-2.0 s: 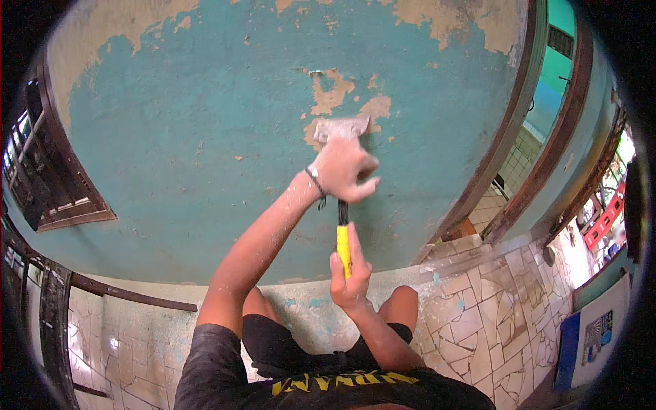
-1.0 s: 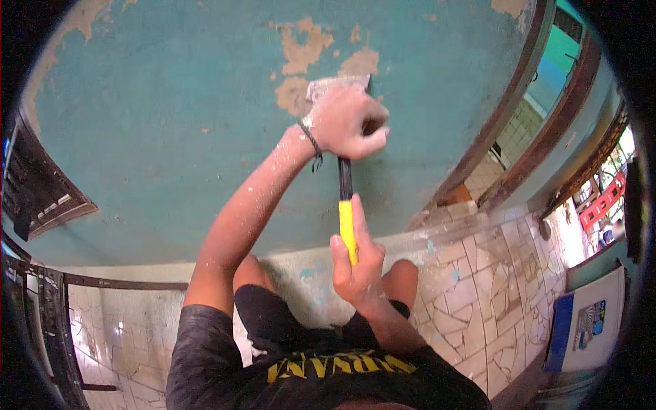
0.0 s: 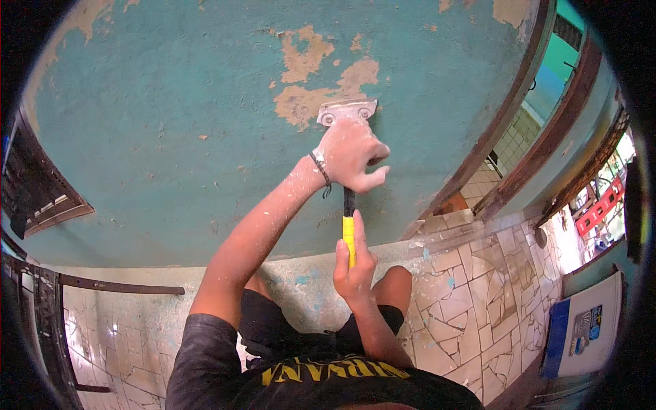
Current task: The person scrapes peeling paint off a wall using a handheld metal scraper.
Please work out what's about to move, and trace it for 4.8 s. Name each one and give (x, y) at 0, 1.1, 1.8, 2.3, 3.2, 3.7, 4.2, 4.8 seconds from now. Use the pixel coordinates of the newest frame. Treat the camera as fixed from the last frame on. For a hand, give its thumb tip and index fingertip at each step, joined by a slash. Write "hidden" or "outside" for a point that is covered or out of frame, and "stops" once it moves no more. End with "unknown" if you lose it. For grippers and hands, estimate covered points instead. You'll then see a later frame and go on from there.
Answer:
metal paint scraper with yellow and black handle: (348, 191) (357, 184) (355, 186) (344, 192) (340, 169) (349, 189) (364, 176) (342, 238)
left hand: (383, 165)/(362, 155) (392, 160)/(370, 154) (385, 169)/(361, 163) (381, 161)/(354, 156) (379, 148)/(349, 139) (381, 174)/(365, 163) (397, 159)/(380, 148) (362, 230)/(357, 222)
right hand: (345, 240)/(359, 208) (352, 238)/(368, 205) (350, 245)/(366, 211) (343, 244)/(359, 210) (337, 228)/(354, 194) (341, 235)/(357, 209) (355, 218)/(372, 194) (335, 270)/(346, 253)

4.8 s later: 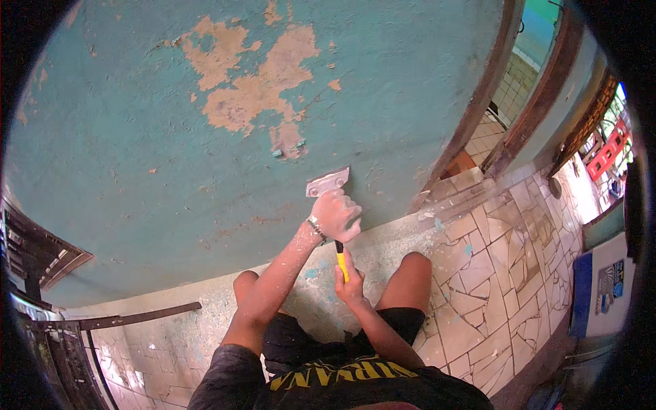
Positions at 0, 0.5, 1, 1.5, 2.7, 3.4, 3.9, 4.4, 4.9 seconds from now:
metal paint scraper with yellow and black handle: (337, 234) (355, 145) (347, 227) (327, 257) (314, 263) (333, 155) (348, 170) (351, 196) (376, 172)
left hand: (356, 222)/(350, 214) (393, 112)/(362, 100) (368, 220)/(357, 211) (341, 259)/(337, 252) (325, 261)/(321, 256) (334, 79)/(298, 69) (336, 158)/(329, 152) (357, 161)/(354, 156) (375, 154)/(361, 148)
right hand: (337, 267)/(346, 247) (352, 209)/(370, 170) (338, 261)/(350, 244) (318, 276)/(327, 271) (314, 282)/(320, 271) (328, 200)/(338, 182) (448, 180)/(449, 156) (420, 247)/(405, 243) (462, 183)/(438, 196)

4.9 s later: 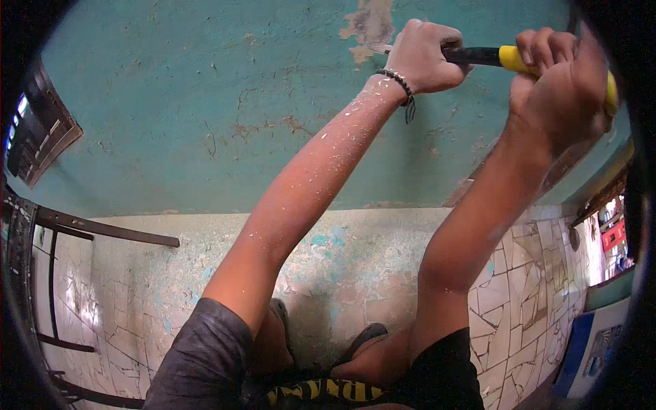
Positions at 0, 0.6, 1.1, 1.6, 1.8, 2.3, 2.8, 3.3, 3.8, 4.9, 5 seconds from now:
metal paint scraper with yellow and black handle: (474, 55) (462, 66) (470, 63) (447, 77) (444, 69) (439, 117) (379, 118) (325, 68) (300, 105) (237, 12) (297, 48)
left hand: (460, 64)/(445, 57) (445, 70)/(433, 67) (452, 71)/(441, 67) (429, 83)/(417, 79) (430, 80)/(405, 73) (446, 98)/(415, 97) (405, 80)/(382, 76) (350, 19)/(332, 24) (312, 60)/(288, 67) outside (325, 16)/(292, 14)

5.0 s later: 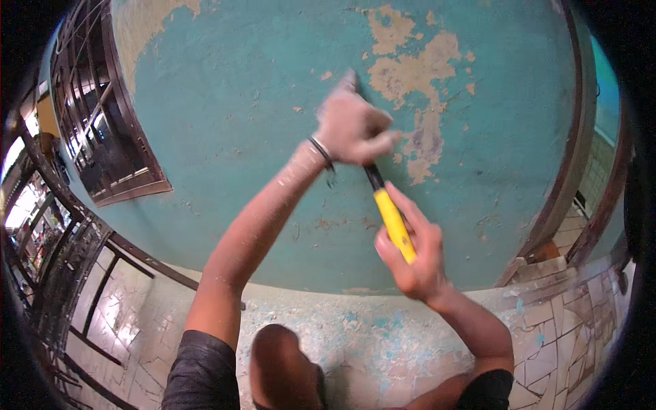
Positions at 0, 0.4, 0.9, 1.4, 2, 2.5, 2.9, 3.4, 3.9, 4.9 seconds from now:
metal paint scraper with yellow and black handle: (370, 169) (401, 188) (319, 99) (420, 159) (198, 144) hidden hidden hidden outside outside
left hand: (389, 138)/(363, 134) (417, 176)/(391, 162) (350, 79)/(315, 70) (435, 148)/(402, 134) (202, 196)/(180, 181) (270, 41)/(255, 56) unknown
right hand: (381, 239)/(386, 189) (419, 250)/(422, 206) (346, 161)/(348, 113) (448, 222)/(448, 179) (220, 161)/(218, 151) unknown

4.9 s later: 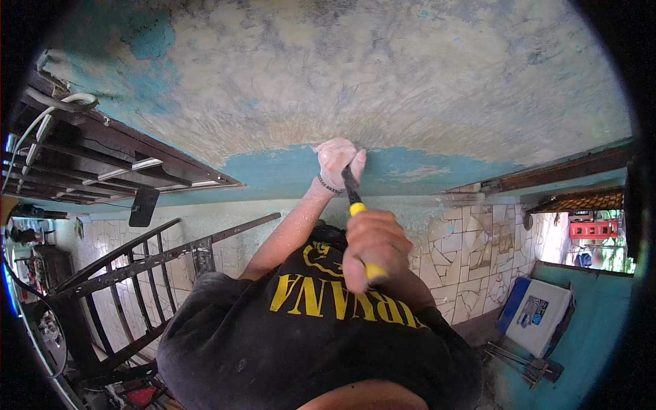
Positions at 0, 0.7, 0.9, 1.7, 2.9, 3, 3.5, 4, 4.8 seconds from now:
metal paint scraper with yellow and black handle: (351, 187) (346, 196) (340, 191) (335, 185) (358, 189) (362, 191) (368, 192) (355, 185) (336, 184)
left hand: (364, 153)/(351, 164) (359, 153)/(352, 160) (354, 155)/(350, 162) (349, 154)/(341, 164) (372, 164)/(360, 171) (376, 162)/(364, 169) (378, 163)/(364, 169) (369, 164)/(355, 170) (347, 162)/(337, 168)
right hand: (344, 259)/(361, 257) (335, 269)/(352, 269) (322, 254)/(335, 256) (320, 240)/(331, 242) (340, 228)/(353, 232) (347, 237)/(360, 241) (364, 242)/(377, 248) (356, 226)/(367, 229) (333, 229)/(342, 232)

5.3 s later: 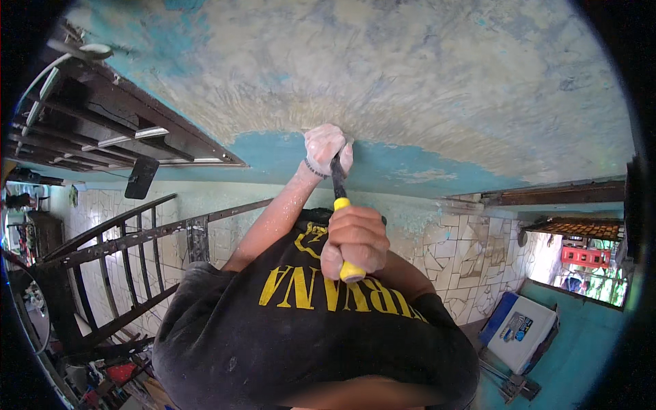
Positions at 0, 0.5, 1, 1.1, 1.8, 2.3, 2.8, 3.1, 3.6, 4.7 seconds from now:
metal paint scraper with yellow and black handle: (338, 179) (361, 185) (372, 214) (368, 221) (353, 204) (340, 186) (338, 183) (339, 181) stops
left hand: (347, 141)/(340, 148) (355, 165)/(348, 160) (363, 196)/(361, 184) (362, 206)/(361, 191) (361, 176)/(360, 186) (340, 154)/(347, 170) (335, 154)/(349, 167) (336, 154)/(351, 165) (337, 144)/(353, 158) (338, 147)/(353, 160)
right hand: (325, 244)/(342, 247) (405, 211)/(397, 212) (382, 263)/(382, 253) (372, 267)/(369, 259) (346, 194)/(345, 205) (340, 164)/(336, 164) (336, 165)/(337, 169) (336, 166)/(338, 171) (339, 158)/(337, 165) (337, 161)/(338, 167)

